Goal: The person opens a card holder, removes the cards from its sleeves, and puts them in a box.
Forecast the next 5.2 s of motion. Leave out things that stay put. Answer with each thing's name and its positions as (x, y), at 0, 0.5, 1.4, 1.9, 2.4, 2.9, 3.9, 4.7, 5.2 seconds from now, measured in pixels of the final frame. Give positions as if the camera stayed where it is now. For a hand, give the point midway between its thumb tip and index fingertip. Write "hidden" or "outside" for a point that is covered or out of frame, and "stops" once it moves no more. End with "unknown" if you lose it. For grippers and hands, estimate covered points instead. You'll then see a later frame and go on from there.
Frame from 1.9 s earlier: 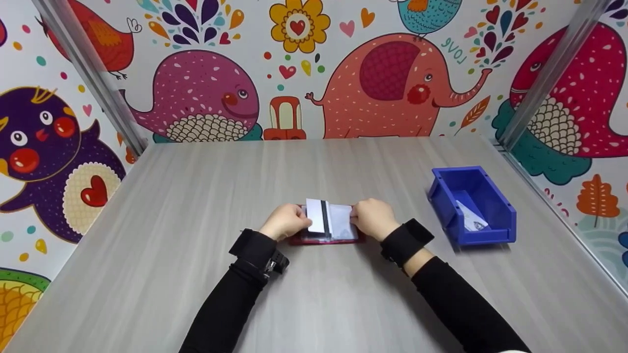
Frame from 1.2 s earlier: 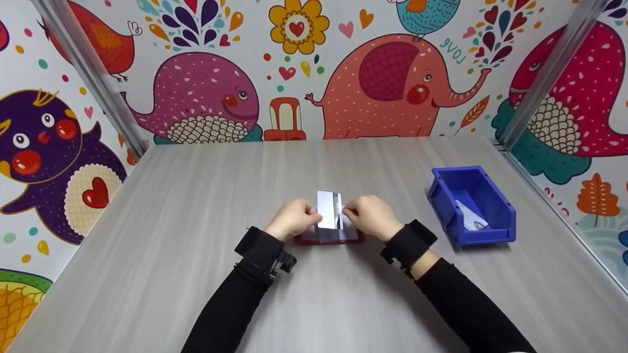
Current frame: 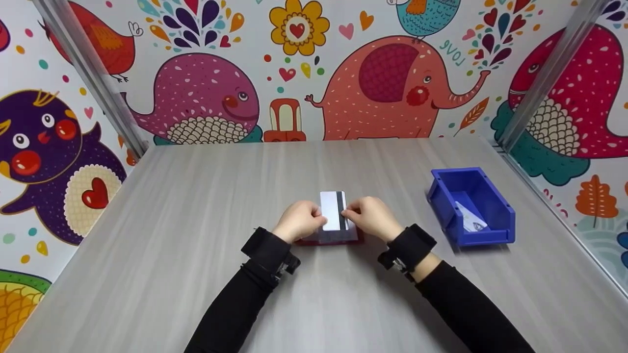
white card with black magnetic stripe: (334, 211) (334, 211) (396, 188) (474, 188) (471, 201) (463, 208) hidden hidden hidden
left hand: (319, 226) (320, 227) (296, 223) (293, 230) stops
right hand: (347, 221) (349, 221) (409, 199) (486, 200) (484, 210) (471, 212) (473, 224) (465, 204) (430, 208)

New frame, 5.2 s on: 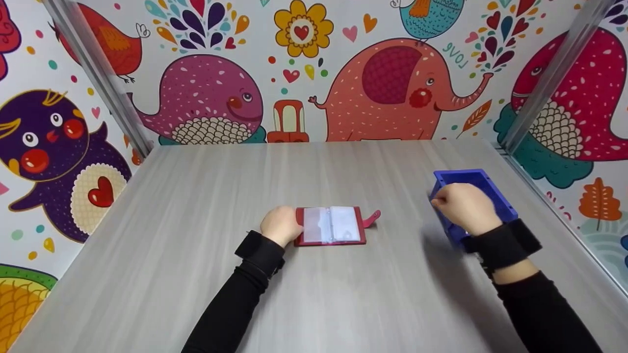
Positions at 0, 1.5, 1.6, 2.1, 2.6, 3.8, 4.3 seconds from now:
right hand: (433, 209) (353, 215) (353, 216) (353, 218) (353, 221) (350, 227) (341, 229)

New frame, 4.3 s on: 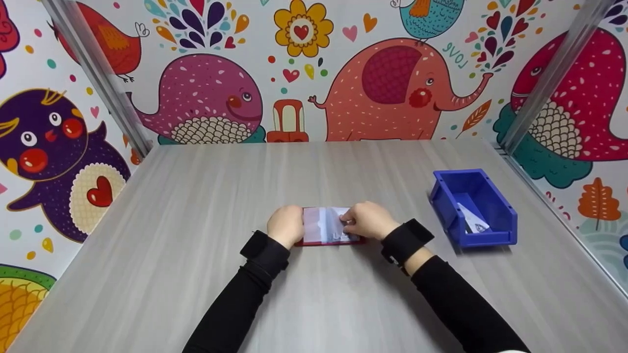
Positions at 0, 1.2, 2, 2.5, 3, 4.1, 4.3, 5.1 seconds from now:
right hand: (341, 229) (329, 228) (327, 230) (329, 232) (327, 231) (352, 214) stops

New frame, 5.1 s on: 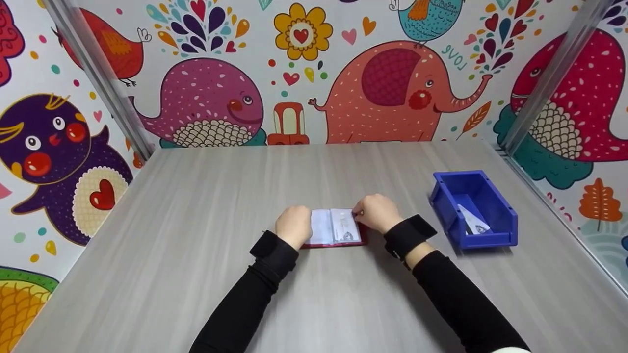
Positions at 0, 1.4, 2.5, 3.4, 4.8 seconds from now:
left hand: (305, 228) (329, 236) (331, 234) (331, 234) (318, 235)

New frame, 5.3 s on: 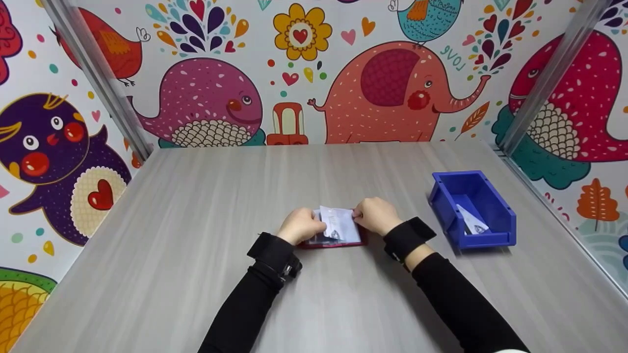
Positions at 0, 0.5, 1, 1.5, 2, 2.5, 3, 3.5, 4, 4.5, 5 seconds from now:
white printed VIP card: (333, 224) (323, 220) (321, 202) (320, 198) (322, 196) (329, 197) (335, 200) (337, 203) (337, 204) (337, 204) (345, 199)
left hand: (316, 232) (306, 227) (302, 216) (304, 212) (306, 212) (314, 213) (322, 216) (322, 221) (322, 223) (324, 223) (303, 224)
right hand: (354, 222) (354, 221) (354, 223) (354, 224) (355, 212) (350, 208) (348, 212) (349, 212) (349, 213) (349, 214) (358, 209)

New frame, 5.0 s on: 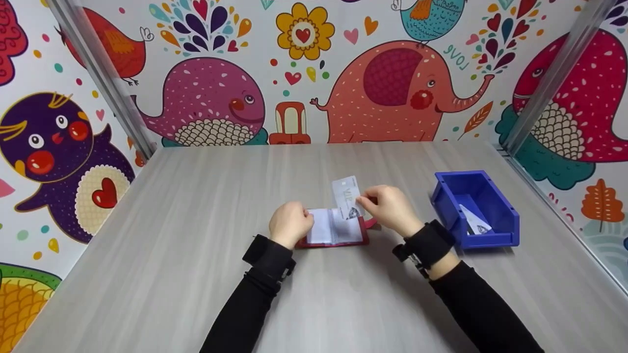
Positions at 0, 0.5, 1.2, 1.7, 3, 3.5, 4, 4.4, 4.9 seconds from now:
white printed VIP card: (347, 198) (367, 192) (406, 183) (451, 178) (470, 200) (472, 218) stops
right hand: (360, 209) (379, 203) (418, 192) (465, 189) (481, 209) (480, 203) (456, 196) (425, 199) (390, 206)

